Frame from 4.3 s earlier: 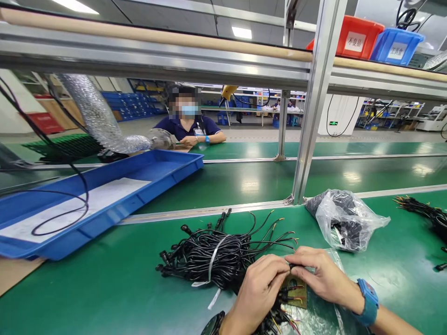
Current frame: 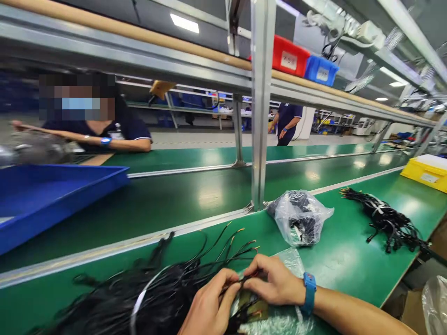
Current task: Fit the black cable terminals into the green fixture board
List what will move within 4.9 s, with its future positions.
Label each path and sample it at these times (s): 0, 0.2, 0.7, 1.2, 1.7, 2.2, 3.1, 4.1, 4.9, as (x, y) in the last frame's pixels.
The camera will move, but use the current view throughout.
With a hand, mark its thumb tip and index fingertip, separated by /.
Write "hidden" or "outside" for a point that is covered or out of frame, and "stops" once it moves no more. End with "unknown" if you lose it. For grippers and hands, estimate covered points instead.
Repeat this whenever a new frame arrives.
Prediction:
black cable with colored wire ends: (242, 280) (243, 290) (242, 294) (242, 290) (241, 295) (242, 289) (241, 290) (247, 311) (247, 311)
left hand: (239, 285)/(241, 291) (237, 286)/(237, 301) (236, 290)/(236, 305) (235, 289)/(236, 302) (233, 294)/(233, 308) (237, 287)/(238, 297) (234, 288)/(235, 301) (229, 299)/(226, 323) (227, 278)/(237, 263)
right hand: (242, 291)/(245, 281) (245, 292)/(247, 292) (241, 296)/(245, 300) (246, 291)/(248, 291) (243, 297)/(245, 301) (245, 292)/(244, 291) (247, 292)/(244, 294) (298, 227)/(300, 234) (296, 229)/(294, 229)

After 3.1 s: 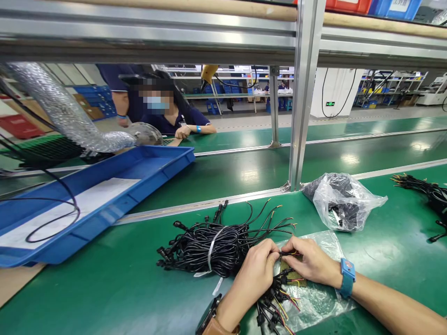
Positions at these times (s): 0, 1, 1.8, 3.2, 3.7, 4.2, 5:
black cable with colored wire ends: (281, 254) (286, 272) (286, 272) (286, 272) (286, 272) hidden hidden
black cable with colored wire ends: (278, 231) (278, 231) (279, 228) (283, 257) (283, 256) (283, 259) (283, 263)
small black connector housing: hidden (331, 208) hidden (292, 251) (291, 251) hidden hidden
left hand: (275, 252)/(276, 262) (272, 259)/(271, 277) (269, 242)/(276, 232) (275, 263)/(278, 271) (274, 261)/(277, 271) (269, 262)/(276, 269) (298, 265)/(297, 255)
right hand: (286, 258)/(284, 258) (335, 210)/(338, 217) (333, 211)/(331, 211) (298, 244)/(296, 252) (295, 252)/(295, 259) (291, 257)/(296, 266) (295, 234)/(297, 233)

